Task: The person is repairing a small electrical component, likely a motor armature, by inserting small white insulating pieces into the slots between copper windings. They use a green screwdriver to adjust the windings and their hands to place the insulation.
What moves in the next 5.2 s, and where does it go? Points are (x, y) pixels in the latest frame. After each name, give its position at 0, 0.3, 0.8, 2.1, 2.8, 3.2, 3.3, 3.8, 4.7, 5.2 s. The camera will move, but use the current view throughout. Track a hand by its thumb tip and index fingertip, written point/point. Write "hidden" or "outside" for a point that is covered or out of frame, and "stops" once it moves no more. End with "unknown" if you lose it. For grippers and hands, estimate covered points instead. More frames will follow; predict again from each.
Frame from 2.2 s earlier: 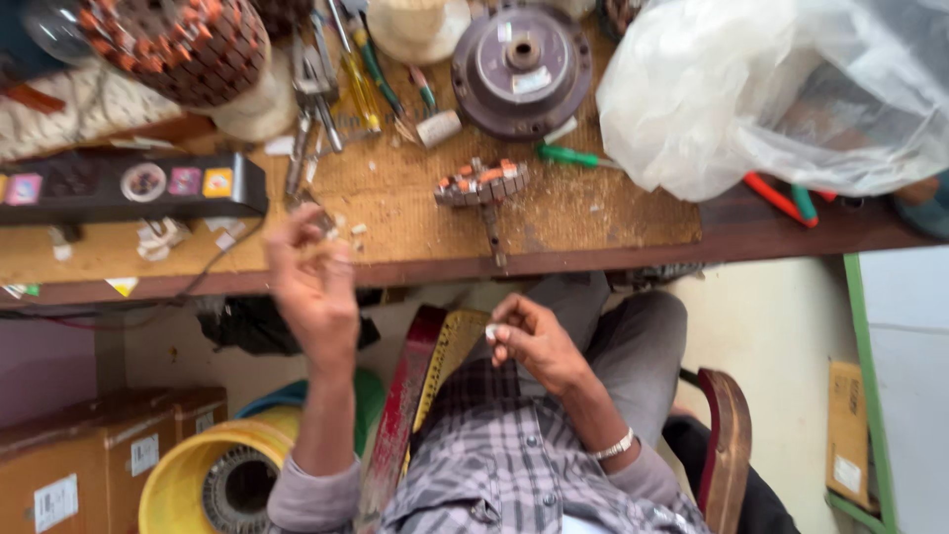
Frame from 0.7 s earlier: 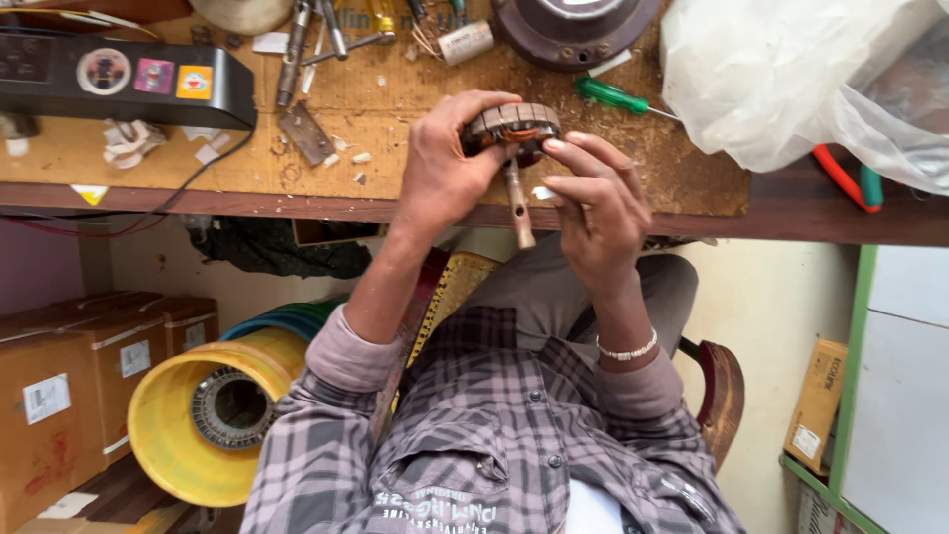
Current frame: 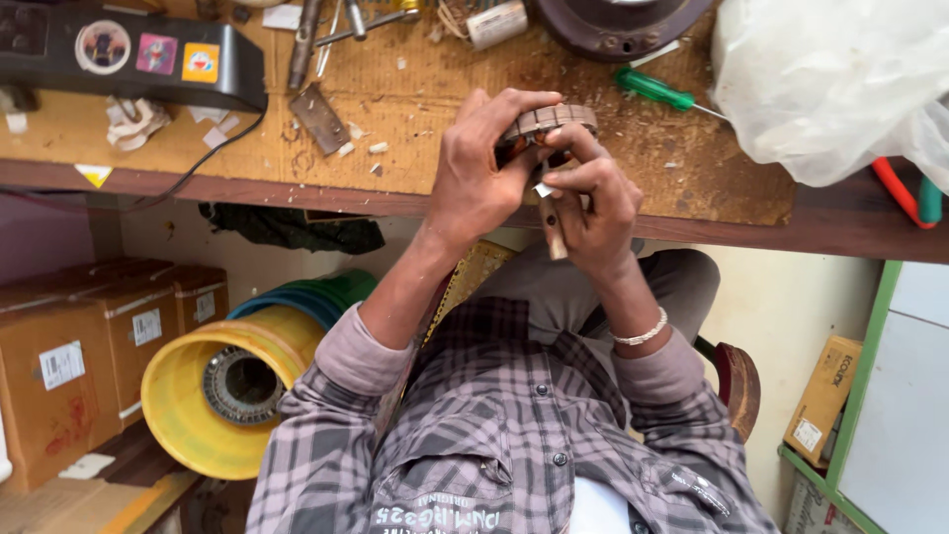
copper-wound motor armature with shaft: (546, 126) (538, 136) (549, 144) (567, 161) (563, 140) (541, 146) (544, 139) (548, 135) (554, 147) (550, 139)
small white insulating piece: (543, 190) (571, 153) (565, 155) hidden hidden hidden hidden hidden hidden hidden
left hand: (537, 152)/(549, 99) (536, 152)/(547, 107) (544, 153)/(560, 114) (560, 152)/(585, 122) (593, 134)/(604, 94) (554, 147)/(549, 124) (552, 139)/(551, 118) (554, 128)/(571, 109) (562, 144)/(573, 121) (553, 136)/(571, 109)
right hand: (547, 172)/(555, 172) (571, 146)/(579, 146) (581, 146)/(577, 146) (594, 175)/(577, 162) (587, 163)/(562, 162) (572, 156)/(555, 153) (576, 156)/(557, 151) (561, 150)/(547, 156) (584, 162)/(561, 164) (589, 160)/(571, 156)

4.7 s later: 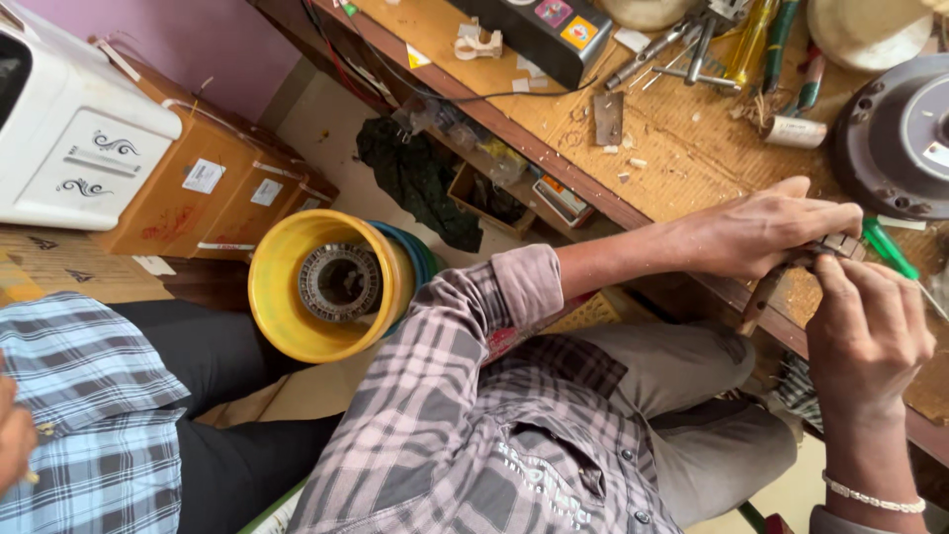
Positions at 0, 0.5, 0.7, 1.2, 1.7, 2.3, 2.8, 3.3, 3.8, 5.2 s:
copper-wound motor armature with shaft: (827, 248) (815, 236) (817, 247) (801, 220) (793, 228) (763, 220) (748, 217) (755, 217) (754, 216) (785, 177)
left hand: (811, 250)/(849, 237) (797, 240)/(842, 227) (812, 251)/(854, 232) (796, 233)/(857, 198) (800, 242)/(854, 211) (786, 270)/(844, 209) (794, 248)/(815, 213) (792, 247)/(814, 205) (792, 235)/(804, 213) (167, 32)/(221, 38)
right hand: (848, 275)/(828, 264) (840, 277)/(827, 264) (837, 281)/(842, 272) (820, 236)/(848, 239) (817, 245)/(830, 254) (813, 253)/(857, 219) (809, 246)/(842, 214) (811, 245)/(847, 211) (818, 247)/(843, 213) (883, 236)/(862, 223)

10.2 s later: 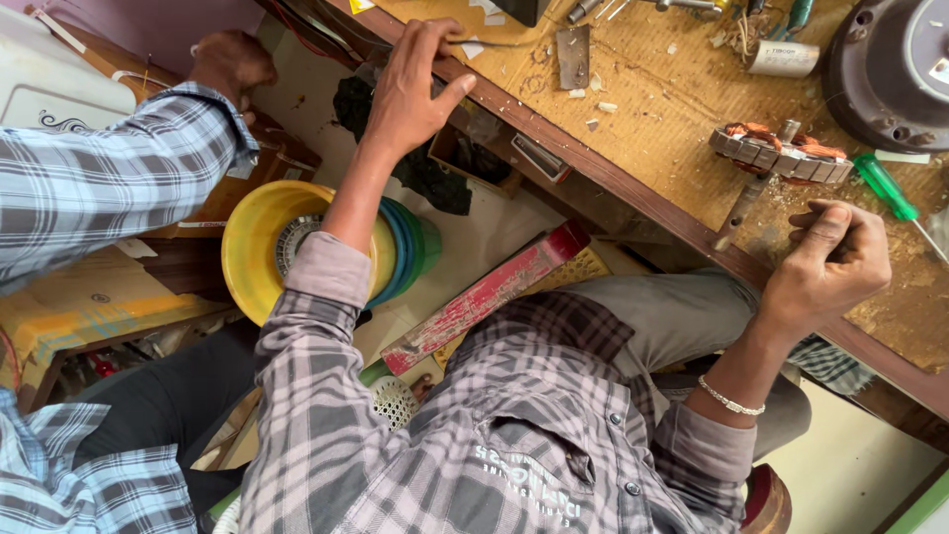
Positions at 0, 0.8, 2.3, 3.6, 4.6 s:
small white insulating piece: (472, 49) (457, 69) (627, 259) (640, 247) (639, 244)
left hand: (471, 80)/(458, 36) (452, 86)/(450, 79) (629, 257)/(628, 253) (650, 250)/(651, 240) (634, 243)/(638, 237)
right hand: (839, 217)/(814, 216) (839, 219)/(814, 219) (638, 264)/(650, 252) (654, 248)/(650, 242) (666, 249)/(678, 246)

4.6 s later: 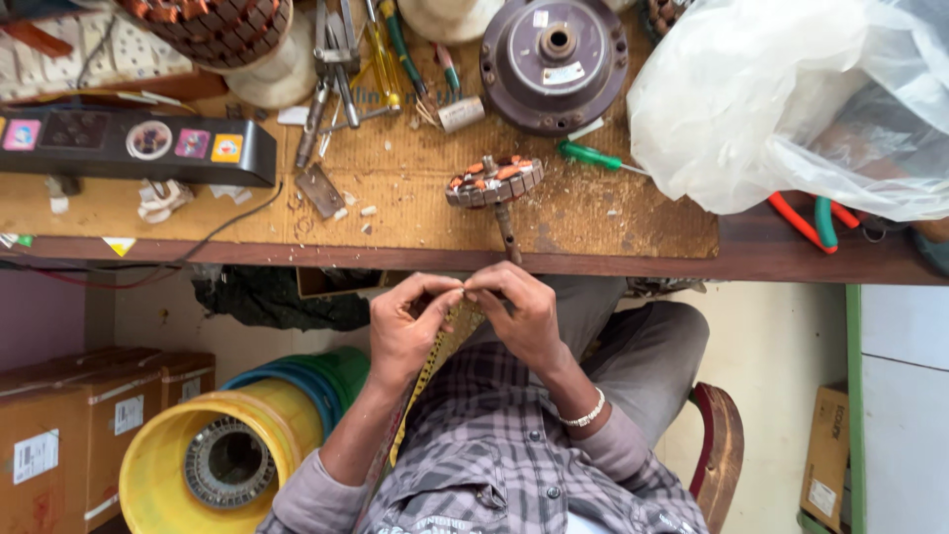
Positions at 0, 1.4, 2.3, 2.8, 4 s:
small white insulating piece: (464, 289) (439, 302) (450, 339) (464, 337) (595, 359)
left hand: (454, 295)/(456, 287) (430, 307)/(436, 297) (450, 343)/(451, 332) (459, 340)/(454, 338) (488, 192)/(459, 135)
right hand: (471, 289)/(474, 283) (447, 313)/(450, 295) (468, 333)/(466, 334) (476, 334)/(476, 337) (599, 355)/(596, 345)

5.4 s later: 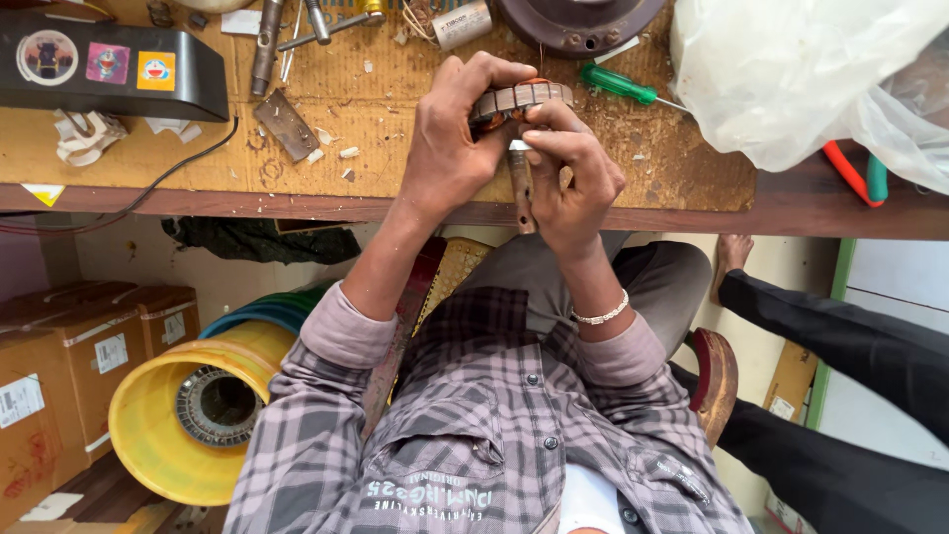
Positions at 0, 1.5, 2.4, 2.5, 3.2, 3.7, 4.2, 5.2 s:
copper-wound motor armature with shaft: (519, 102) (522, 110) (526, 112) (527, 108) (529, 102) (546, 116) (537, 108) (512, 127)
small white insulating piece: (519, 145) (535, 118) hidden hidden hidden hidden hidden (508, 155)
left hand: (511, 118)/(525, 73) (531, 122)/(527, 85) (525, 124)/(530, 85) (525, 122)/(531, 80) (522, 122)/(530, 68) (534, 127)/(547, 81) (529, 125)/(541, 79) (500, 144)/(518, 108)
right hand: (526, 141)/(534, 134) (563, 120)/(550, 116) (540, 128)/(528, 124) (543, 129)/(528, 124) (532, 120)/(546, 110) (545, 127)/(557, 133) (540, 128)/(551, 135) (520, 148)/(533, 94)

